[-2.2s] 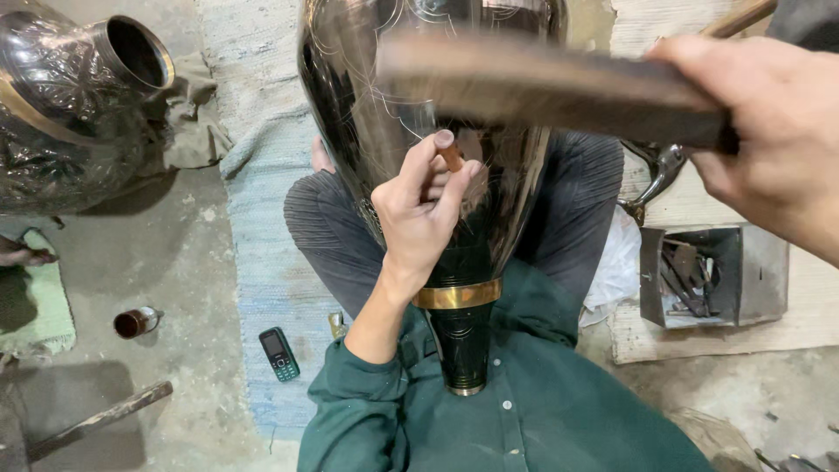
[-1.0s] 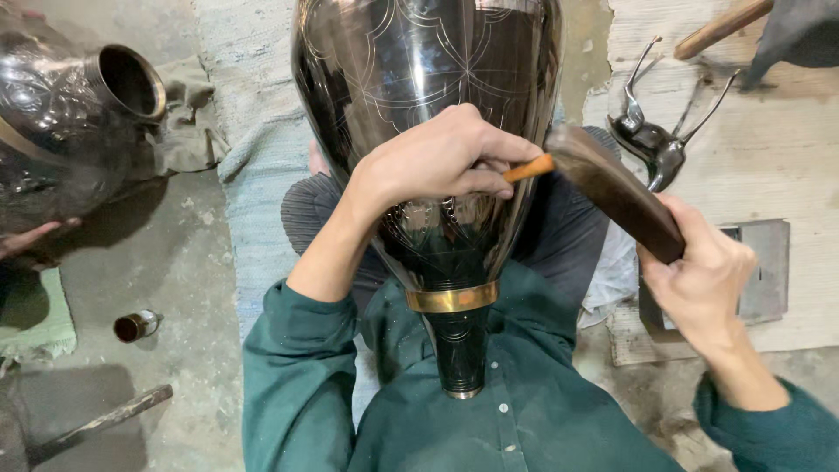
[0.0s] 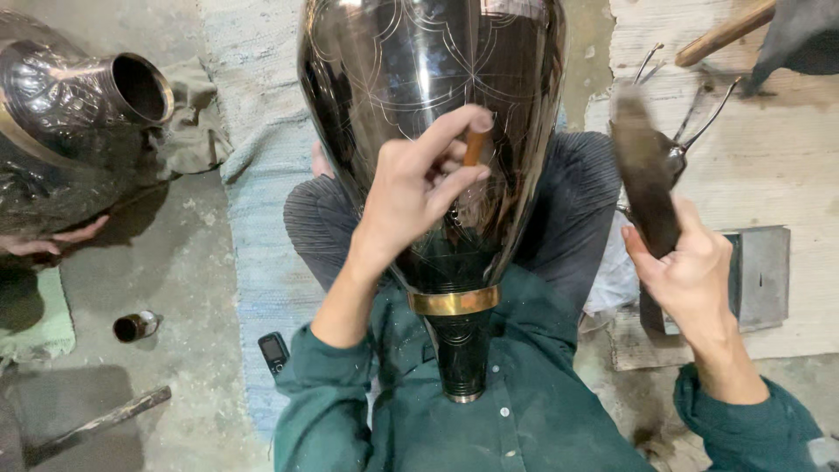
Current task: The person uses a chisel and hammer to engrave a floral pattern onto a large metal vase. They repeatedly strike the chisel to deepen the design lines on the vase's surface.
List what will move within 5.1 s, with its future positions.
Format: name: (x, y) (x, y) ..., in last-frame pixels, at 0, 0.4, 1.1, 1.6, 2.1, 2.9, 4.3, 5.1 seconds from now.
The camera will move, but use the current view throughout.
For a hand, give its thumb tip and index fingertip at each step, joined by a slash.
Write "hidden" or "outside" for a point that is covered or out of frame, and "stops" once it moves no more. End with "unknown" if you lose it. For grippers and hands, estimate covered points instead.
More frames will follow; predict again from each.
orange-handled chisel: (473, 146) (435, 161) (502, 149) (493, 154) (457, 144) (443, 169) (449, 156) (445, 177)
flat wooden mallet stick: (646, 181) (586, 116) (674, 117) (610, 141) (594, 131) (548, 98) (600, 141) (557, 140)
left hand: (480, 172)/(478, 119) (460, 171)/(427, 141) (496, 181)/(511, 125) (499, 183)/(495, 136) (469, 167)/(460, 120) (461, 177)/(439, 154) (464, 176)/(450, 133) (461, 182)/(442, 187)
right hand: (627, 226)/(655, 187) (698, 155)/(670, 93) (686, 170)/(702, 114) (702, 176)/(682, 127) (671, 175)/(650, 123) (671, 125)/(637, 63) (686, 192)/(670, 135) (666, 155)/(636, 106)

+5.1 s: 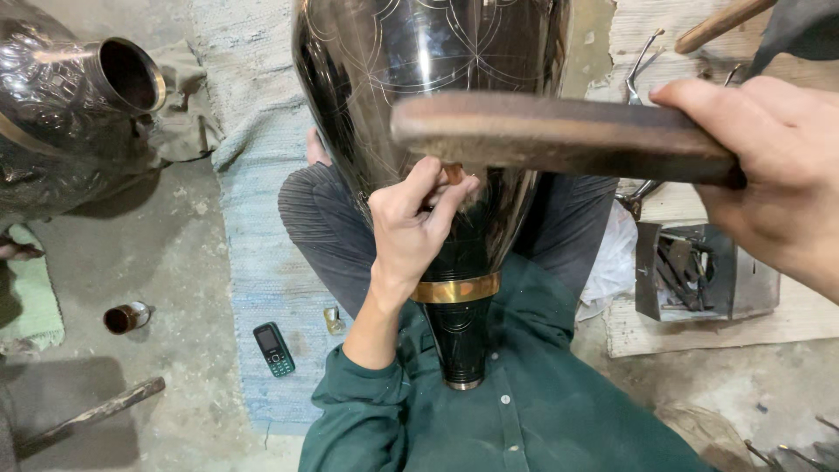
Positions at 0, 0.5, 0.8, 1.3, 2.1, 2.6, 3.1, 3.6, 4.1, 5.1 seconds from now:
orange-handled chisel: (454, 173) (425, 192) (443, 186) (475, 176) (537, 182) (523, 173) (468, 149) (477, 154) (476, 151) (454, 188)
flat wooden mallet stick: (570, 136) (563, 125) (508, 176) (598, 155) (605, 226) (695, 210) (596, 160) (607, 126) (629, 109) (575, 156)
left hand: (470, 179)/(450, 184) (455, 186)/(426, 177) (451, 191)/(433, 193) (496, 185)/(483, 172) (520, 204)/(555, 170) (510, 195)/(539, 162) (483, 172)/(469, 121) (487, 178)/(477, 126) (485, 171)/(478, 124) (472, 190)/(458, 184)
right hand: (683, 153)/(655, 102) (716, 139)/(658, 88) (679, 164)/(630, 105) (722, 180)/(690, 113) (608, 257)/(629, 228) (651, 238)/(689, 211) (657, 210)/(649, 158) (700, 151)/(687, 93) (707, 155)/(692, 98) (714, 162)/(671, 105)

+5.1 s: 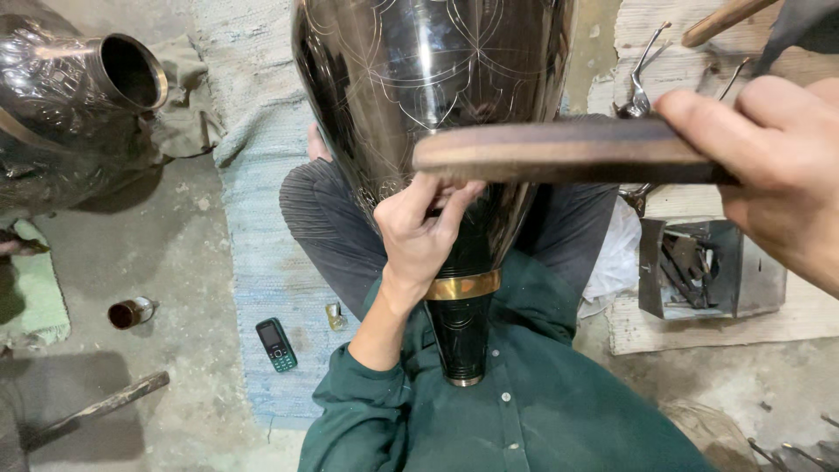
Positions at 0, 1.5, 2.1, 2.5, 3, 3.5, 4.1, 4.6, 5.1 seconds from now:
orange-handled chisel: (452, 186) (480, 187) (474, 185) (476, 191) (484, 197) (488, 197) (487, 146) (502, 143) (533, 151)
flat wooden mallet stick: (574, 152) (625, 129) (613, 153) (589, 170) (596, 173) (607, 166) (585, 183) (706, 111) (707, 139)
left hand: (470, 188)/(456, 182) (488, 202)/(485, 170) (486, 199)/(476, 169) (490, 202)/(475, 192) (491, 209)/(486, 193) (495, 213)/(488, 190) (498, 170)/(489, 122) (511, 168)/(513, 115) (522, 181)/(545, 127)
right hand: (715, 157)/(670, 100) (713, 177)/(700, 142) (700, 192)/(684, 125) (710, 211)/(676, 153) (713, 226)/(689, 164) (694, 222)/(679, 150) (588, 225)/(611, 192) (669, 178)/(702, 139) (685, 214)/(719, 163)

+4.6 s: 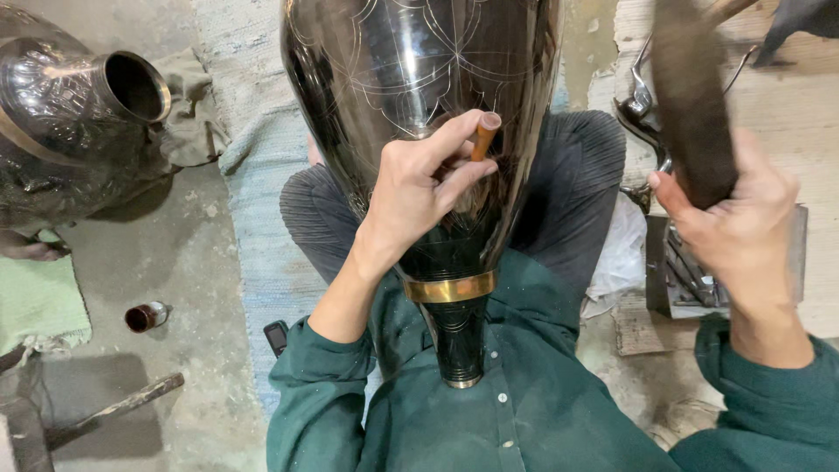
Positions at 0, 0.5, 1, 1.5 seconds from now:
orange-handled chisel: (482, 142) (515, 148) (540, 188) (547, 165)
flat wooden mallet stick: (692, 102) (696, 131) (619, 235) (574, 229)
left hand: (493, 166)/(490, 113) (505, 179)/(525, 124) (510, 207)/(564, 179) (524, 185)/(571, 156)
right hand: (657, 172)/(689, 131) (676, 209)/(709, 156) (602, 261)/(629, 242) (574, 272)/(595, 236)

